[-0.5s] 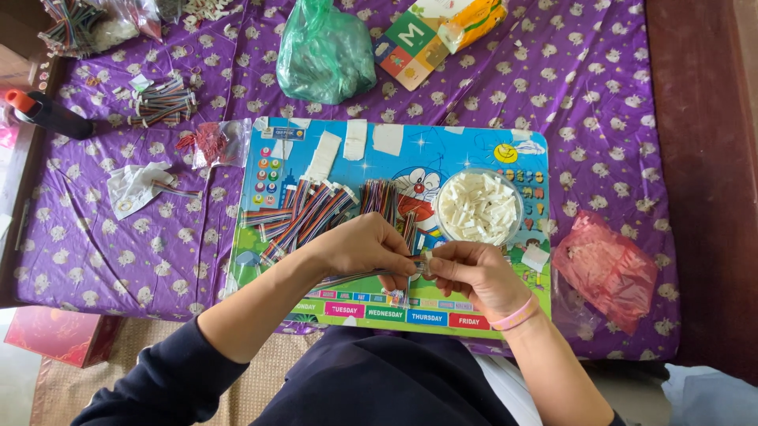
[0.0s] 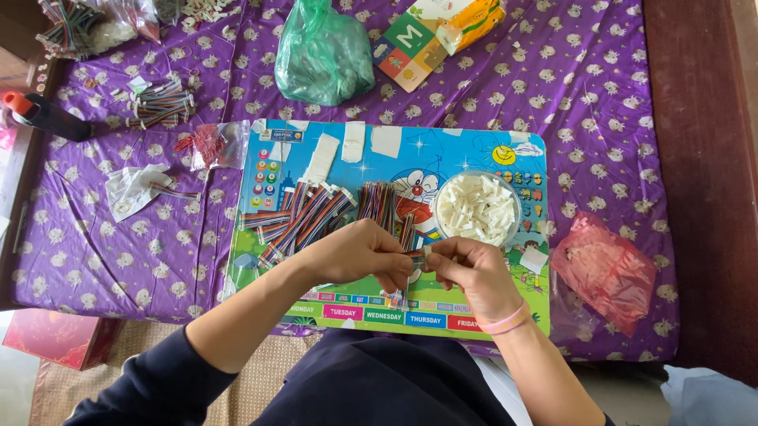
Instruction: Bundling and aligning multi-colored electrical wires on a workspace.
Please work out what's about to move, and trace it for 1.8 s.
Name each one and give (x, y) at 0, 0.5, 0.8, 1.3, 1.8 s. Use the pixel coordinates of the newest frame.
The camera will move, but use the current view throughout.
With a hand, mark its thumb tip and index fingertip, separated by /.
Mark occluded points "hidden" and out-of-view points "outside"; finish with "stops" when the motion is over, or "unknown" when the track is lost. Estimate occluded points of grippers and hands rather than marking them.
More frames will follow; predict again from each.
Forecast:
left hand: (410, 264)/(414, 277) (409, 278)/(409, 291) (409, 259)/(393, 272) (422, 257)/(413, 252) (414, 266)/(403, 266)
right hand: (425, 257)/(424, 256) (409, 271)/(407, 272) (421, 259)/(419, 256) (427, 258)/(425, 257) (433, 257)/(429, 254)

